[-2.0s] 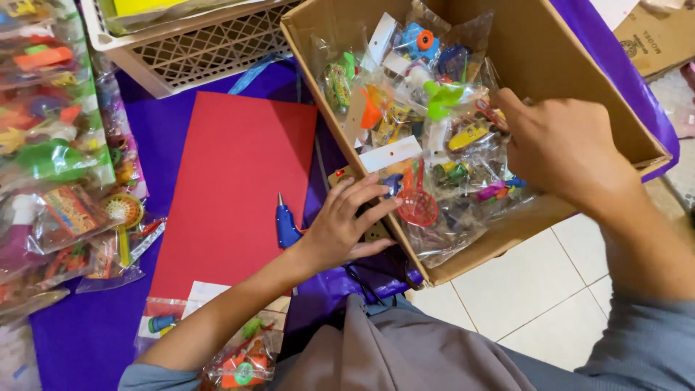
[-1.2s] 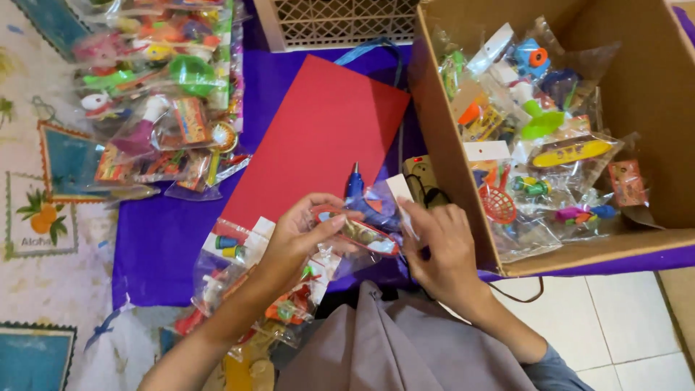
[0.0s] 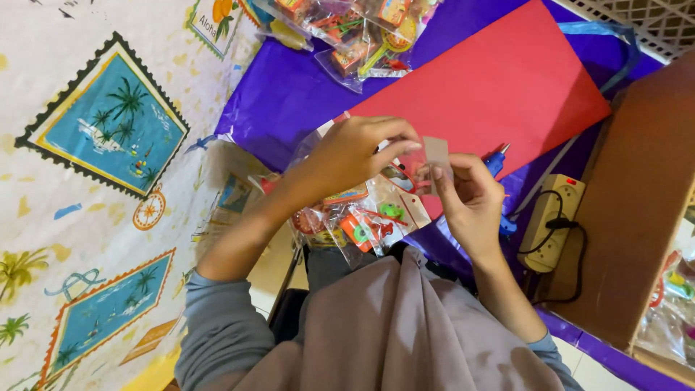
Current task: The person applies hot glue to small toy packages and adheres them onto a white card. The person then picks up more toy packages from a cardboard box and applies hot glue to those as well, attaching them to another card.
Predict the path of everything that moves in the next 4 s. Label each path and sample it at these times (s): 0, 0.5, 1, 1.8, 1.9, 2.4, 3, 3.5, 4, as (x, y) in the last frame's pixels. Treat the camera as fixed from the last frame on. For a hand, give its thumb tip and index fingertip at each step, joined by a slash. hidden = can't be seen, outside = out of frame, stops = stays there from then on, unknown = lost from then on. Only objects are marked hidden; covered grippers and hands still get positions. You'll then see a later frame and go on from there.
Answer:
clear packet with red toy glasses: (407, 172) (439, 170) outside (622, 301) stops
clear packet with blue toy glasses: hidden hidden hidden hidden hidden hidden outside outside (663, 296)
left hand: (413, 145)/(419, 143) (443, 136)/(446, 138) outside (675, 246)/(650, 232) (675, 245)/(650, 232) (681, 246)/(652, 231) (689, 250)/(665, 236) outside (692, 270)/(693, 268)
right hand: (429, 168)/(429, 157) (474, 210)/(512, 164) outside outside outside outside outside outside (674, 351)/outside

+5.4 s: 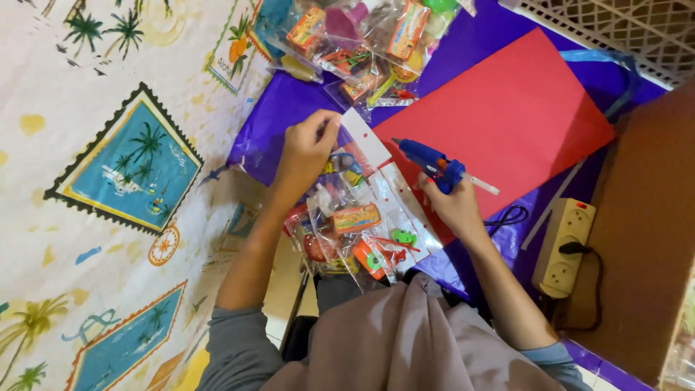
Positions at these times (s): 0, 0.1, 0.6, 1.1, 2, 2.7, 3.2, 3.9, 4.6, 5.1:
blue hot glue gun: (431, 162) (423, 160) (408, 158) (399, 159) (403, 156) (394, 166) (430, 154) (407, 147) (403, 149) (436, 162)
clear packet with blue toy glasses: (347, 157) (344, 165) (348, 188) (353, 193) (355, 192) (357, 192) (353, 184) (363, 176) stops
left hand: (337, 124)/(344, 125) (344, 137)/(350, 132) (358, 163)/(358, 165) (356, 166)/(356, 171) (347, 166)/(358, 161) (350, 163)/(359, 160) (354, 155)/(361, 149) (371, 148)/(374, 135) (370, 136)/(367, 140) (371, 137)/(368, 141)
right hand: (418, 176)/(423, 174) (414, 171)/(418, 174) (398, 175)/(411, 180) (391, 178)/(399, 167) (395, 173)/(405, 165) (401, 183)/(407, 172) (422, 174)/(433, 179) (396, 166)/(396, 159) (396, 165)/(401, 158) (416, 181)/(412, 172)

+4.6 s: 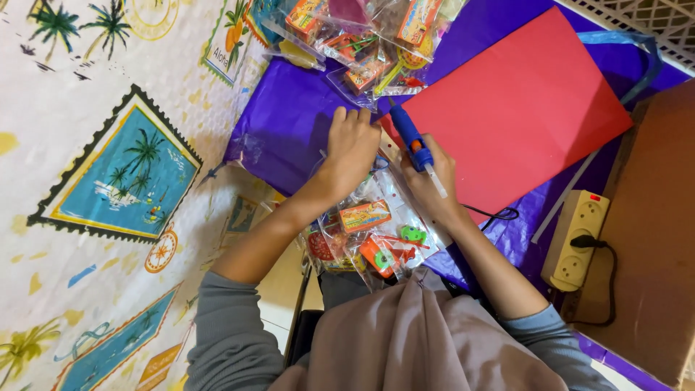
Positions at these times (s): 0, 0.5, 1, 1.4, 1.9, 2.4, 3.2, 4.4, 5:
blue hot glue gun: (410, 138) (447, 152) (446, 161) (447, 161) (447, 160) (447, 161) (451, 156) (413, 151) (410, 152)
clear packet with blue toy glasses: (369, 165) (365, 166) (365, 168) (361, 163) (353, 163) (352, 160) (350, 156) (352, 133) (353, 135)
left hand: (377, 125)/(374, 130) (378, 127)/(375, 131) (378, 129)/(375, 131) (370, 136)/(377, 127) (386, 147)/(381, 137) (380, 146)/(381, 135) (392, 151)/(382, 139) (372, 111)/(366, 118) (374, 111)/(371, 117)
right hand: (405, 156)/(410, 150) (427, 174)/(423, 165) (425, 183)/(420, 172) (426, 183)/(422, 173) (421, 183)/(418, 173) (423, 182)/(420, 172) (426, 165)/(429, 167) (408, 167)/(418, 155) (405, 170)/(416, 160)

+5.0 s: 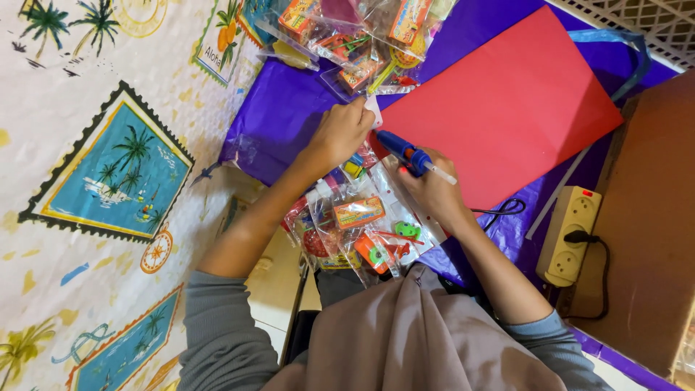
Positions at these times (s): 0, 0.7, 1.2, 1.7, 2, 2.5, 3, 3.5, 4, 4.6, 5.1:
blue hot glue gun: (404, 152) (407, 151) (400, 138) (483, 161) (495, 164) (477, 167) (473, 168) (465, 173) (421, 160) (413, 159) (407, 169)
clear packet with blue toy glasses: (347, 136) (348, 136) (349, 137) (339, 151) stops
left hand: (368, 112)/(365, 118) (366, 113)/(364, 117) (368, 115)/(366, 117) (381, 138)/(377, 141) (372, 155)/(372, 127) (371, 147)/(368, 138) (374, 148)/(371, 138) (386, 147)/(373, 144) (378, 126)/(373, 130) (379, 125)/(374, 131) (385, 137)/(378, 141)
right hand: (399, 170)/(410, 160) (403, 168)/(416, 169) (397, 161)/(412, 161) (451, 175)/(472, 184) (463, 169)/(471, 186) (453, 179)/(464, 194) (449, 179)/(454, 183) (443, 181)/(451, 184) (416, 175)/(425, 163) (404, 176)/(418, 163) (403, 191)/(414, 170)

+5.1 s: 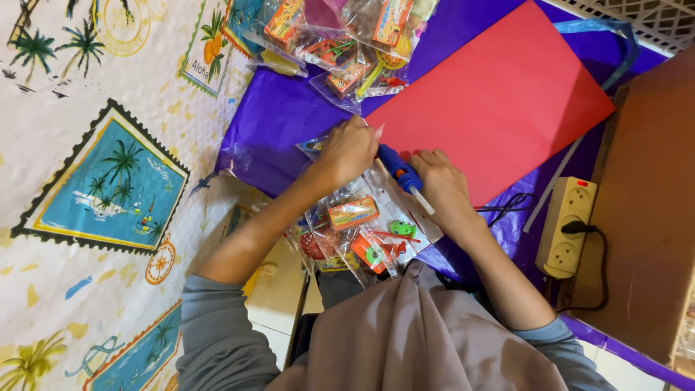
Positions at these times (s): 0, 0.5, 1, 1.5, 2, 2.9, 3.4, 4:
blue hot glue gun: (400, 171) (433, 172) (432, 176) (414, 165) (411, 166) (432, 178) (421, 173) (402, 173)
left hand: (376, 140)/(370, 144) (376, 159)/(370, 149) (380, 157)/(372, 143) (375, 138)/(368, 142) (376, 140)/(370, 143) (381, 162)/(375, 147) (377, 147)/(372, 144) (376, 145)/(372, 145)
right hand: (397, 192)/(407, 171) (427, 193)/(438, 188) (430, 197)/(437, 187) (407, 180)/(415, 168) (405, 185)/(414, 168) (427, 197)/(440, 191) (413, 188)/(423, 174) (399, 192)/(409, 179)

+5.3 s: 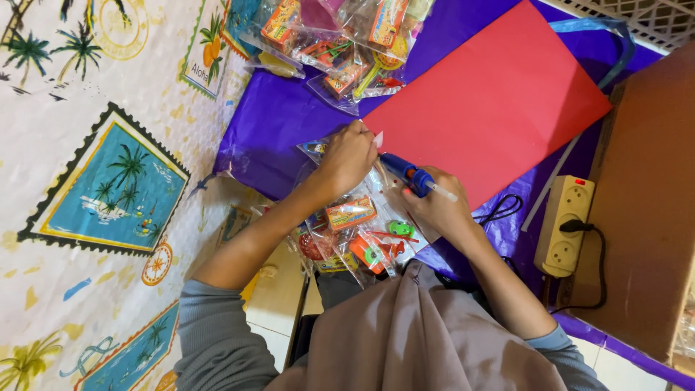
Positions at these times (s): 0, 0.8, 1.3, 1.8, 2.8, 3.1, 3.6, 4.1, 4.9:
blue hot glue gun: (407, 174) (402, 188) (442, 170) (443, 175) (446, 177) (439, 183) (418, 184) (412, 183) (404, 196)
left hand: (374, 147)/(370, 147) (374, 149)/(372, 149) (378, 167)/(371, 158) (377, 176)/(375, 155) (377, 170)/(377, 158) (377, 159)/(376, 159) stops
right hand: (405, 192)/(413, 178) (405, 209)/(413, 185) (429, 183)/(434, 194) (432, 194)/(435, 200) (433, 192)/(435, 197) (429, 201)/(436, 200) (412, 197)/(420, 190) (407, 201)/(417, 187) (411, 213)/(415, 193)

